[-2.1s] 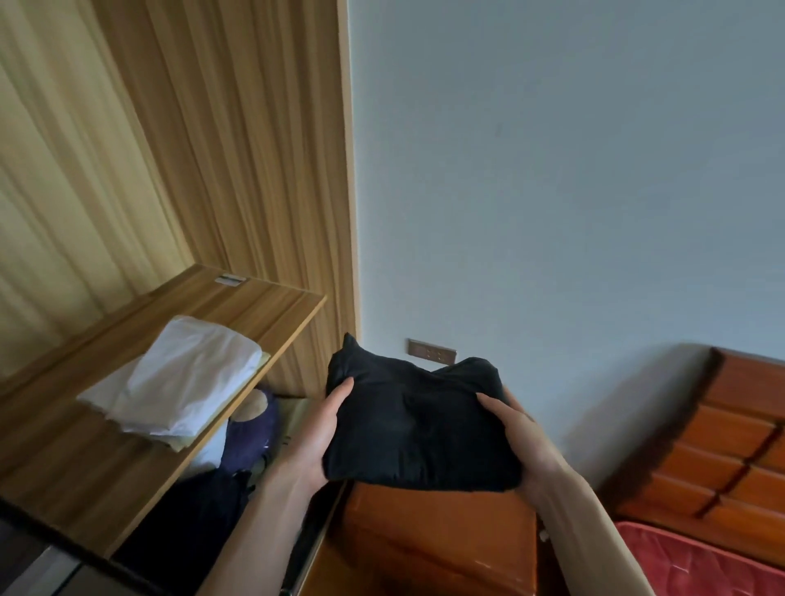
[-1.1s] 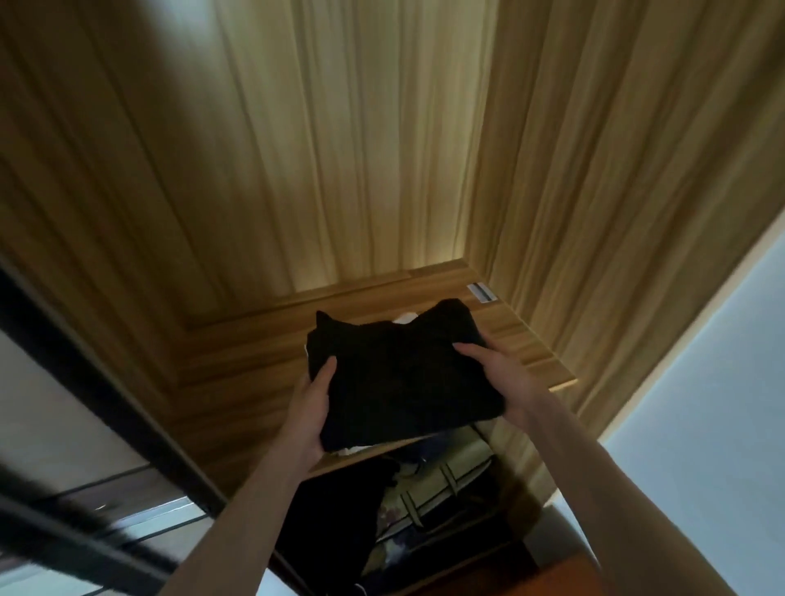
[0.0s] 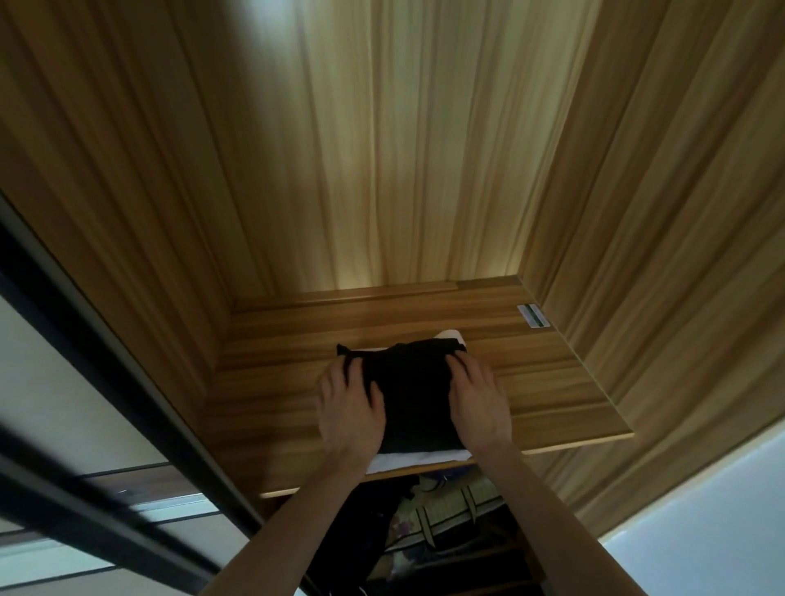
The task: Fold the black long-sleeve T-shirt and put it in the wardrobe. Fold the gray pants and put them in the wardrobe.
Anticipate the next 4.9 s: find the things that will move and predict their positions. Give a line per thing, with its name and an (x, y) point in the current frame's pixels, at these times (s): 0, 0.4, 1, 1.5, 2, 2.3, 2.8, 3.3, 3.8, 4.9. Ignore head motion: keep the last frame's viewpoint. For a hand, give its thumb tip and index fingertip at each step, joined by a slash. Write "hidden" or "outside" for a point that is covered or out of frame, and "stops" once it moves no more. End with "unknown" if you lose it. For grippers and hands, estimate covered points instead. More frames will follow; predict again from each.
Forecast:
left hand: (372, 382)/(357, 362) (393, 407)/(374, 376) (356, 405)/(344, 379) outside unknown
right hand: (451, 386)/(451, 359) (440, 385)/(457, 358) (416, 409)/(429, 376) (253, 561)/(278, 473) unknown

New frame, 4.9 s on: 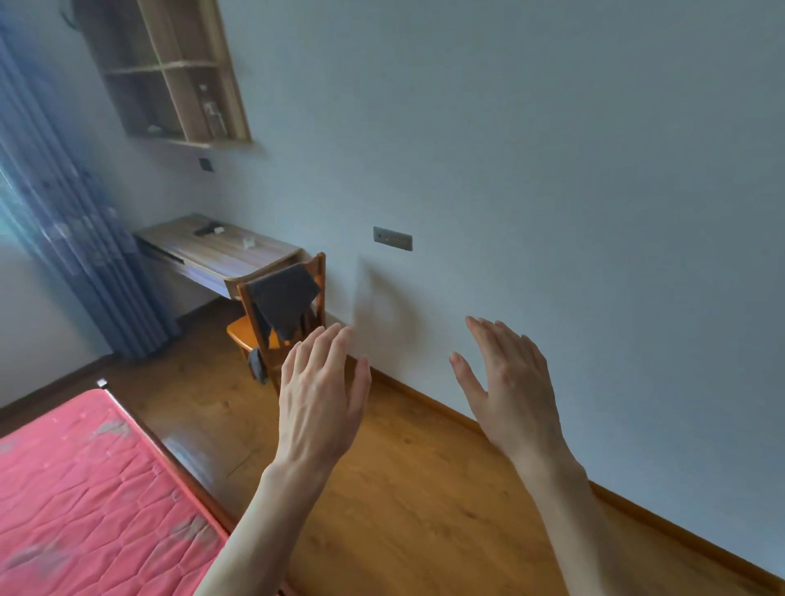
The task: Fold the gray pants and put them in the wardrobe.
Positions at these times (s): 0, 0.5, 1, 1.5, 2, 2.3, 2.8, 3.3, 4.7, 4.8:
gray pants: (283, 300) (283, 300) (283, 300) (283, 300) (283, 300) (286, 302) (285, 288) (259, 284) outside outside
left hand: (361, 356)/(346, 330) (310, 286)/(297, 276) (277, 247)/(265, 241) (277, 245)/(268, 243) (273, 280)/(266, 281) (273, 287)/(265, 288) (294, 265)/(275, 261) (219, 255)/(220, 248) outside outside
right hand: (456, 355)/(469, 320) (372, 268)/(381, 251) (322, 239)/(329, 224) (315, 231)/(319, 225) (305, 260)/(309, 259) (301, 276)/(304, 277) (281, 259)/(279, 264) (233, 219)/(241, 228) outside outside

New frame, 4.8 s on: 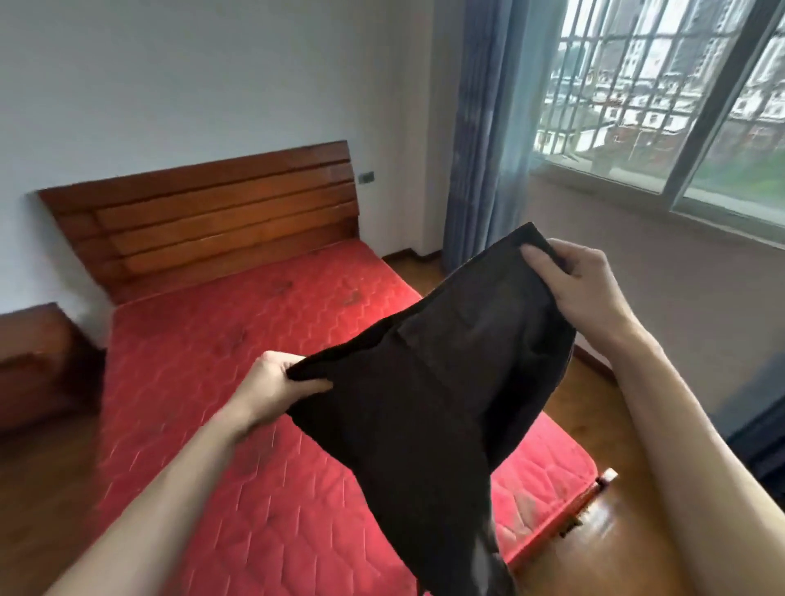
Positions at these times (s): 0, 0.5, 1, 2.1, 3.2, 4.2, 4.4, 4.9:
gray pants: (435, 393) (355, 333) (298, 286) (286, 348) (319, 318) (276, 307) (254, 254) (291, 322)
left hand: (330, 387)/(319, 393) (216, 269)/(216, 273) (164, 217)/(165, 220) (248, 254)/(252, 243) (255, 258)/(251, 216) (184, 183)/(189, 189) (166, 126)/(173, 136) (246, 328)/(256, 314)
right hand: (525, 246)/(516, 263) (434, 196)/(434, 199) (365, 169)/(373, 182) (293, 229)/(285, 242) (305, 205)/(327, 224) (259, 173)/(261, 167) (250, 121)/(255, 118) (321, 311)/(319, 303)

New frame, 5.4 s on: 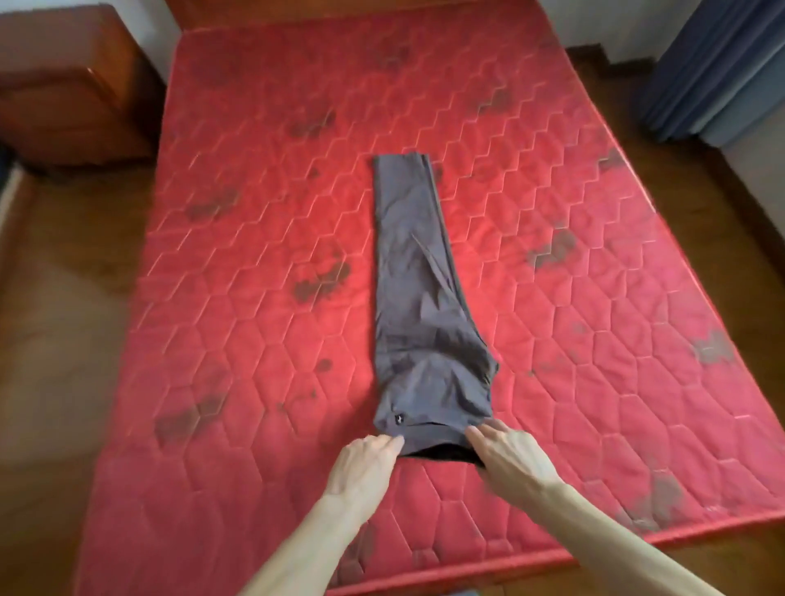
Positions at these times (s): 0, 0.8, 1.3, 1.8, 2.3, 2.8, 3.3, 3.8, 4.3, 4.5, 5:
gray pants: (423, 326) (431, 360) (431, 360) (431, 360) (431, 360) (435, 372) (435, 374) (433, 366) (434, 364) (433, 357) (433, 357)
left hand: (380, 445)/(401, 425) (425, 460)/(422, 430) (417, 468)/(421, 433) (376, 461)/(409, 429) (376, 483)/(416, 439) (382, 457)/(414, 440) (398, 436)/(403, 447) (398, 419)/(392, 433) (401, 418)/(393, 410) (434, 434)/(431, 405) (415, 426)/(418, 391)
right hand: (476, 455)/(470, 436) (438, 446)/(435, 420) (454, 448)/(456, 417) (497, 469)/(466, 430) (489, 478)/(457, 443) (472, 466)/(461, 442) (482, 443)/(484, 449) (480, 411)/(487, 420) (485, 412)/(491, 398) (452, 426)/(453, 397) (464, 423)/(459, 393)

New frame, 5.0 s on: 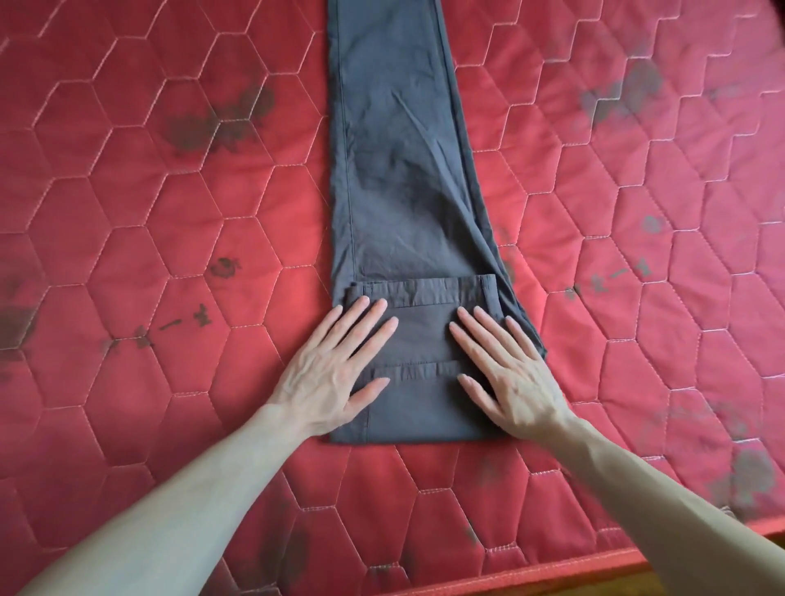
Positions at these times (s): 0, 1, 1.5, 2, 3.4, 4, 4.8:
gray pants: (417, 252) (417, 258) (415, 267) (413, 278) (400, 271) stops
left hand: (380, 373)/(389, 317) (323, 388)/(392, 328) unknown
right hand: (463, 370)/(458, 321) (496, 368)/(467, 324) unknown

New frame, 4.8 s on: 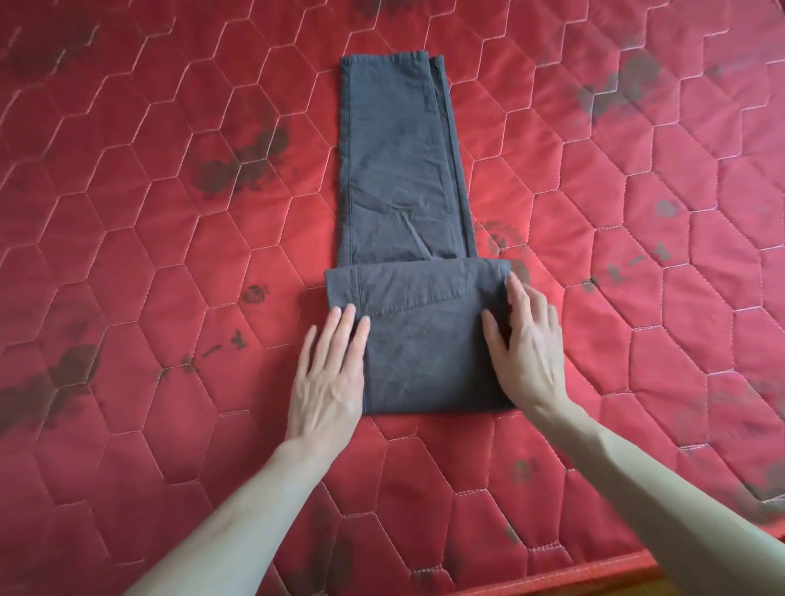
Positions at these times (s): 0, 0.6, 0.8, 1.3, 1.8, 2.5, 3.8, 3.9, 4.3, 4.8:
gray pants: (413, 283) (413, 283) (416, 289) (419, 326) (428, 334) (423, 301) (422, 302) (422, 305) (426, 366) (417, 327)
left hand: (353, 359)/(356, 314) (378, 407)/(383, 341) (368, 390)/(387, 334) (378, 428)/(384, 416) (351, 340)/(365, 342) (354, 330)/(342, 334) (372, 399)/(368, 345) (375, 390)/(366, 355) (386, 385)/(355, 398) (334, 312)/(334, 333)
right hand: (490, 317)/(507, 286) (459, 408)/(465, 329) (468, 406)/(460, 346) (522, 418)/(522, 393) (543, 339)/(553, 357) (519, 288)/(509, 324) (506, 392)/(492, 327) (520, 387)/(495, 335) (530, 385)/(537, 376) (497, 275)/(497, 273)

